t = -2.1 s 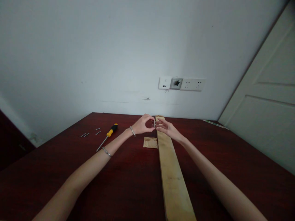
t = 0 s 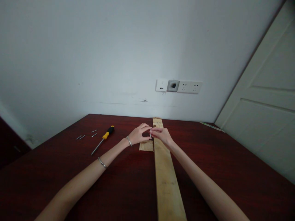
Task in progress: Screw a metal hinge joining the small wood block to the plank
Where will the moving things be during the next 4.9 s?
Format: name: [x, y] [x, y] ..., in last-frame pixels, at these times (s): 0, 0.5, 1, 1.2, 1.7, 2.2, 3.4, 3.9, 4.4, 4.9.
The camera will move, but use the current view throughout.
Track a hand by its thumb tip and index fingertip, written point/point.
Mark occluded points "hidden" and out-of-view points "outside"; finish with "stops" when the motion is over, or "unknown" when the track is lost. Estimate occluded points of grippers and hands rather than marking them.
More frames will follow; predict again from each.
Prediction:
left hand: [151, 138]/[154, 129] [151, 138]/[153, 129] [148, 133]/[150, 126] [147, 129]/[148, 127] [152, 130]/[151, 130] [149, 128]/[148, 129] [151, 129]/[151, 130] [151, 138]/[155, 127] [150, 138]/[153, 130] [149, 137]/[152, 130]
right hand: [149, 132]/[150, 130] [150, 131]/[150, 130] [151, 130]/[152, 131] [151, 130]/[153, 131] [151, 128]/[151, 131] [160, 119]/[159, 125] [152, 126]/[152, 129] [152, 130]/[152, 131] [153, 130]/[153, 129] [151, 137]/[150, 128]

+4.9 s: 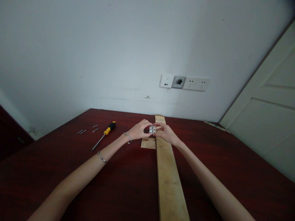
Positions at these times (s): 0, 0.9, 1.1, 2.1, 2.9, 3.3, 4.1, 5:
small metal hinge: [153, 130] [152, 138] [154, 141] [156, 143] stops
left hand: [151, 134]/[155, 128] [151, 142]/[150, 136] [153, 146]/[152, 139] [155, 149]/[154, 141] [155, 149]/[154, 142] [155, 149]/[154, 142] [155, 151]/[155, 140] [154, 152]/[156, 138]
right hand: [153, 135]/[153, 125] [154, 143]/[154, 135] [156, 146]/[155, 139] [159, 148]/[157, 141] stops

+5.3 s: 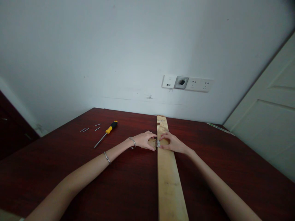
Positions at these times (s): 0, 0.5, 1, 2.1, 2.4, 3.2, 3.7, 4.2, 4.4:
silver screw: [98, 128] [98, 128] [98, 128] [98, 128] [98, 128] [98, 128] [98, 128] [129, 117] [146, 120]
left hand: [154, 152]/[157, 138] [154, 152]/[157, 137] [154, 152]/[157, 137] [123, 112]/[123, 112] [100, 123]/[100, 124] [96, 130]/[95, 132] [96, 130]/[95, 132] [127, 119]/[128, 120] [145, 122]/[145, 123]
right hand: [161, 147]/[159, 142] [161, 147]/[159, 141] [161, 147]/[159, 141] [164, 132]/[163, 134] [163, 134]/[162, 135] [163, 136]/[161, 136] [163, 135]/[161, 136] [161, 134]/[158, 134] [160, 133]/[157, 132]

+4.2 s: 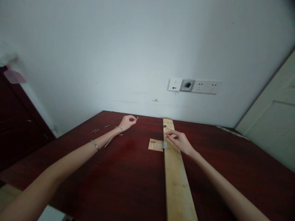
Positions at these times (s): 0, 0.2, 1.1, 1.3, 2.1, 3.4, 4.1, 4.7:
silver screw: [137, 119] [153, 121] [164, 134] [168, 135] [166, 143] hidden hidden hidden
left hand: [135, 121]/[136, 121] [152, 124]/[152, 125] [164, 136]/[164, 137] [161, 133]/[163, 133] [157, 129]/[158, 130] [133, 119]/[134, 119] [105, 128]/[105, 128] [110, 125]/[110, 125]
right hand: [168, 135]/[165, 135] [167, 134]/[164, 134] [165, 134]/[165, 135] [168, 136]/[168, 137] [167, 140]/[167, 141] stops

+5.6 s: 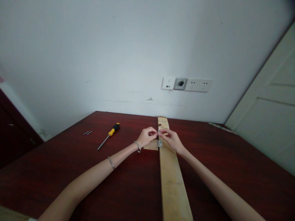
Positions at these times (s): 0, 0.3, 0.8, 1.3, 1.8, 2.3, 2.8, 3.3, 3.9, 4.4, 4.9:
silver screw: [158, 132] [159, 136] [161, 142] [161, 142] [161, 144] hidden hidden hidden hidden hidden hidden
silver screw: [86, 133] [86, 133] [86, 133] [86, 133] [86, 133] [86, 133] [85, 133] [84, 134] [94, 124] [146, 119] [158, 133]
left hand: [157, 134]/[158, 135] [159, 137]/[159, 137] [150, 127]/[151, 128] [149, 127]/[150, 128] [148, 127]/[150, 128] [148, 125]/[149, 125] [108, 120]/[109, 119] [84, 135]/[82, 135] [97, 125]/[94, 127] [145, 122]/[144, 123] [159, 134]/[158, 134]
right hand: [159, 134]/[158, 133] [160, 135]/[160, 135] [161, 143]/[161, 143] [161, 144]/[161, 144] [161, 146]/[161, 145] [165, 141]/[163, 142] [165, 141]/[163, 142] [164, 141]/[163, 142] [164, 141]/[162, 142] [164, 135]/[161, 135] [160, 134]/[158, 133]

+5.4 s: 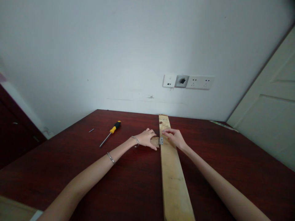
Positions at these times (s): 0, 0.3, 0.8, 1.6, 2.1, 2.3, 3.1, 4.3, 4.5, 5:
silver screw: [162, 133] [162, 133] [163, 133] [161, 135] [158, 136] stops
right hand: [163, 132]/[162, 133] [163, 132]/[162, 133] [164, 133]/[162, 133] [161, 134]/[160, 135] [160, 135]/[158, 136] [159, 136]/[158, 137] [159, 137]/[157, 138] [159, 137]/[158, 134] [163, 134]/[160, 132] [164, 134]/[161, 133]

